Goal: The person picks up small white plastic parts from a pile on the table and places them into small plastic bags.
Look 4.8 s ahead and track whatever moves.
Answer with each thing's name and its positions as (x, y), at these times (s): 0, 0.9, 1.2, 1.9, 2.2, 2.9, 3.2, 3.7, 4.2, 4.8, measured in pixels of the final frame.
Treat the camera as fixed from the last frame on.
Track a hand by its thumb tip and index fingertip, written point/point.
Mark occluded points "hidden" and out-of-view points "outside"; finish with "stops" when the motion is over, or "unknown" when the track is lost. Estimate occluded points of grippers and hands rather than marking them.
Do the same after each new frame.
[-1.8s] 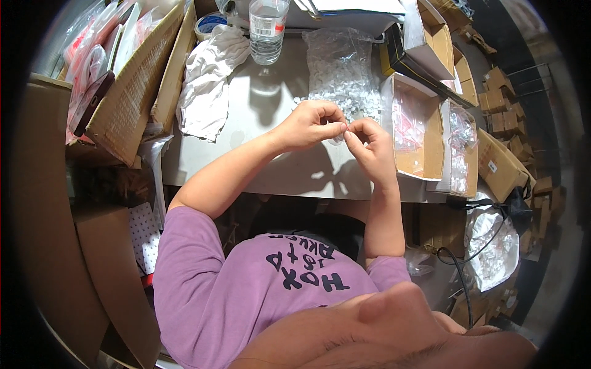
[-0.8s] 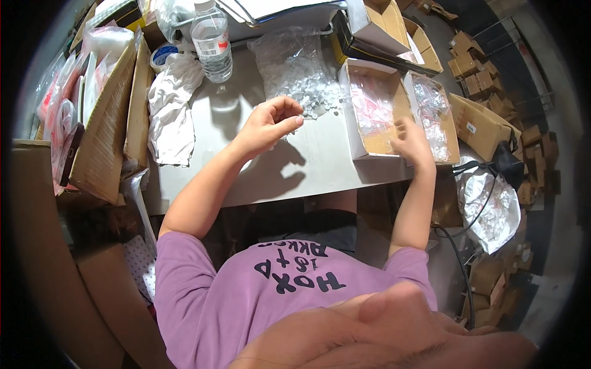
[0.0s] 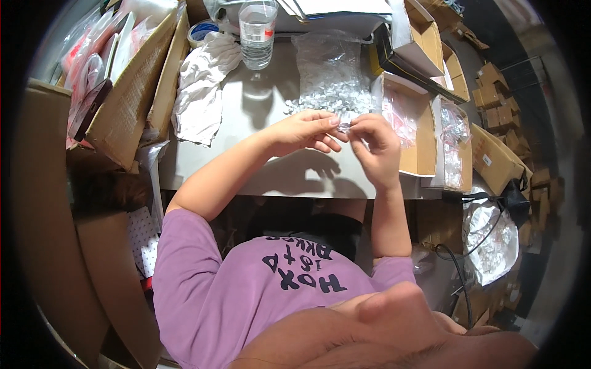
small clear zip bag: (344, 125) (325, 106) (327, 104) (330, 103) (330, 117) (325, 136) (326, 136) (337, 139) (333, 151) (449, 142)
pinch of small white plastic parts: hidden hidden (322, 140) (324, 145) (321, 145) (327, 136) (326, 137) (335, 142) (332, 155) hidden
left hand: (336, 123)/(342, 128) (322, 104)/(321, 105) (322, 101)/(318, 103) (325, 107)/(326, 105) (326, 116)/(319, 114) (328, 146)/(327, 130) (328, 148)/(331, 131) (335, 136)/(336, 133) (333, 144)/(329, 143) (337, 138)/(336, 133)
right hand: (352, 138)/(355, 130) (323, 150)/(324, 134) (320, 149)/(321, 133) (323, 149)/(323, 141) (325, 150)/(323, 142) (334, 139)/(334, 131) (340, 144)/(337, 131) (341, 142)/(344, 138) (338, 152)/(343, 153) (442, 144)/(443, 148)

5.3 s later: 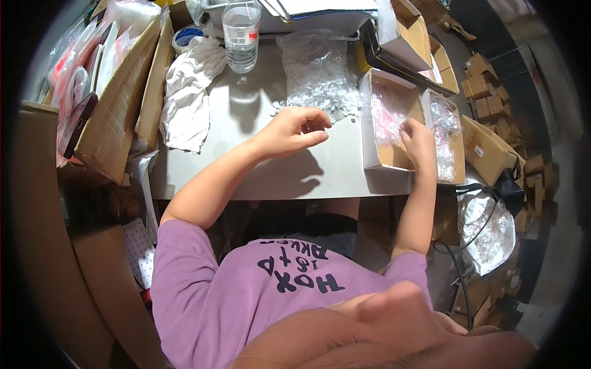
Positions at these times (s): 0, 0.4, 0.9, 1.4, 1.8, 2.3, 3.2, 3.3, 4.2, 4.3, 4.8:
small clear zip bag: (398, 127) (337, 137) (310, 111) (303, 99) (307, 96) (317, 109) (319, 103) (319, 103) (315, 132) (316, 131) (316, 138)
pinch of small white plastic parts: hidden hidden hidden hidden (303, 147) (308, 147) (312, 151) (312, 150) (312, 133) (314, 131) (314, 139)
left hand: (326, 137)/(327, 129) (327, 143)/(334, 120) (309, 107)/(312, 105) (298, 95)/(301, 89) (302, 94)/(296, 99) (314, 109)/(313, 104) (315, 105)/(314, 104) (315, 107)/(314, 104) (322, 149)/(324, 134) (322, 150)/(323, 137) (327, 165)/(320, 150)
right hand: (402, 133)/(403, 125) (346, 141)/(351, 127) (373, 293)/(354, 222) (314, 151)/(311, 141) (303, 153)/(303, 141) (307, 151)/(305, 143) (318, 154)/(313, 148) (319, 154)/(314, 148) (322, 142)/(317, 126) (327, 142)/(320, 126) (325, 146)/(318, 135)

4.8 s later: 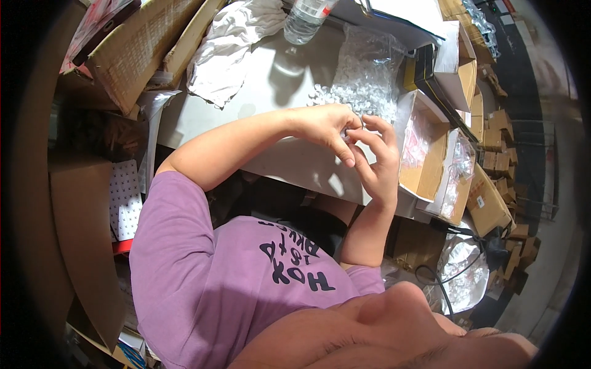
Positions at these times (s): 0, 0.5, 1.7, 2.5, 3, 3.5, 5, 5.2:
small clear zip bag: hidden hidden (413, 151) (353, 101) (360, 100) (362, 111) (349, 133) (345, 137)
pinch of small white plastic parts: (346, 136) (357, 141) hidden hidden hidden hidden hidden hidden
pinch of small white plastic parts: hidden hidden hidden hidden (358, 140) (357, 139) (349, 133) (344, 138)
left hand: (352, 166)/(347, 149) (362, 138)/(363, 129) (360, 133)/(366, 123) (353, 101)/(355, 97) (356, 98)/(342, 100) (357, 108)/(354, 105) (352, 159)/(349, 138) (347, 169)/(345, 148)
right hand: (355, 147)/(353, 134) (364, 141)/(368, 139) (415, 157)/(418, 156) (368, 128)/(379, 112) (353, 151)/(360, 130) (355, 142)/(358, 132) (359, 141)/(359, 127) (348, 150)/(351, 138)

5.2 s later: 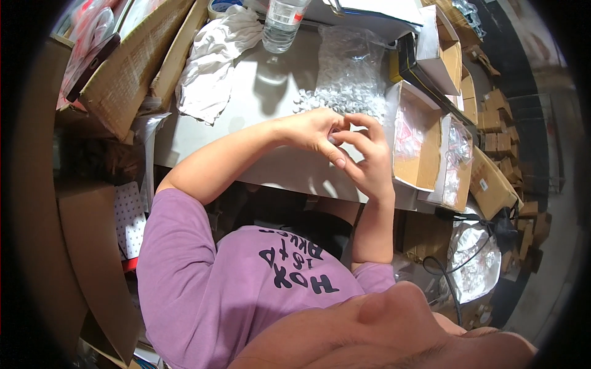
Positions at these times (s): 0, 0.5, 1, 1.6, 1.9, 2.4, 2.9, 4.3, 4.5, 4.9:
small clear zip bag: (334, 137) (350, 138) (347, 143) hidden hidden hidden hidden hidden hidden hidden
small clear zip bag: hidden hidden hidden hidden (407, 148) (406, 144) (351, 100) (349, 109) (349, 118) (343, 131)
pinch of small white plastic parts: (333, 138) (349, 141) (346, 147) hidden hidden hidden hidden hidden hidden hidden
pinch of small white plastic parts: hidden hidden hidden hidden hidden hidden (351, 129) (346, 139) (350, 144) (355, 139)
left hand: (340, 169)/(337, 148) (350, 140)/(351, 130) (345, 138)/(342, 135) (339, 150)/(347, 136) (327, 151)/(339, 139) (343, 140)/(350, 126) (344, 102)/(350, 98) (346, 111)/(344, 106) (345, 120)/(333, 114) (345, 136)/(339, 128)
right hand: (338, 150)/(340, 138) (355, 140)/(359, 137) (350, 149)/(355, 152) (433, 157)/(435, 158) (410, 150)/(414, 143) (410, 144)/(409, 143) (355, 134)/(353, 124) (346, 147)/(347, 140) (350, 149)/(350, 142) (362, 142)/(360, 135)

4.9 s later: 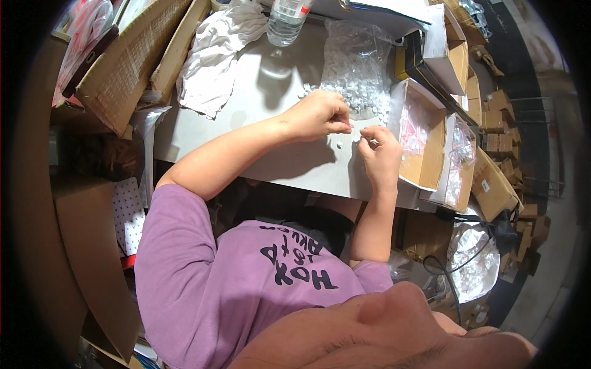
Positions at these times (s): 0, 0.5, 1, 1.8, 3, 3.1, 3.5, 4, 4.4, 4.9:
small clear zip bag: (347, 128) (341, 129) (341, 129) (344, 133) (352, 140) (351, 140) (344, 137) (353, 142) (465, 162) hidden
pinch of small white plastic parts: (359, 137) (352, 141) (345, 145) (343, 133) (350, 144) (349, 144) (342, 140) (350, 144) hidden hidden
left hand: (349, 133)/(343, 124) (343, 138)/(340, 123) (341, 138)/(340, 124) (340, 149)/(345, 132) (355, 137)/(350, 136) (352, 142)/(349, 140) (354, 131)/(351, 130) (359, 130)/(350, 131) (355, 131)/(353, 130) (353, 138)/(356, 128)
right hand: (366, 140)/(364, 133) (358, 142)/(356, 136) (349, 151)/(349, 145) (354, 144)/(353, 131) (358, 140)/(359, 145) (358, 138)/(358, 142) (357, 135)/(357, 138) (363, 145)/(367, 149) (463, 166)/(461, 170) (403, 161)/(409, 155)

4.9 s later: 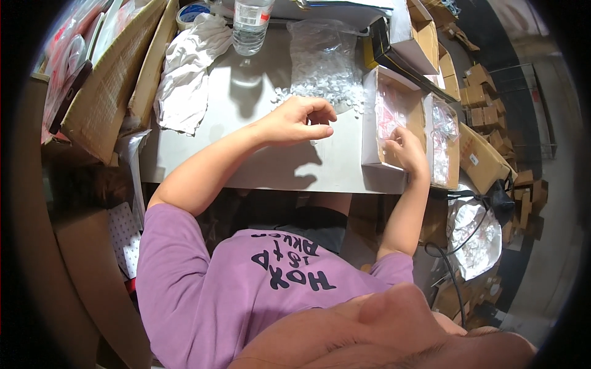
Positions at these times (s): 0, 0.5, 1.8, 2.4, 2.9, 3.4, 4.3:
small clear zip bag: (386, 137) (391, 125) (329, 100) (323, 109) (323, 121) (325, 121) (330, 126)
pinch of small white plastic parts: hidden hidden (318, 133) (335, 132) (333, 115) (324, 121) (328, 128)
left hand: (330, 133)/(331, 123) (329, 124)/(330, 113) (321, 101)/(326, 97) (323, 106)/(314, 105) (324, 125)/(319, 117) (324, 131)/(319, 119) (333, 126)/(334, 120)
right hand: (386, 148)/(392, 141) (393, 132)/(394, 124) (324, 138)/(320, 129) (335, 135)/(334, 130) (334, 119)/(332, 110) (329, 124)/(324, 112) (333, 132)/(338, 126)

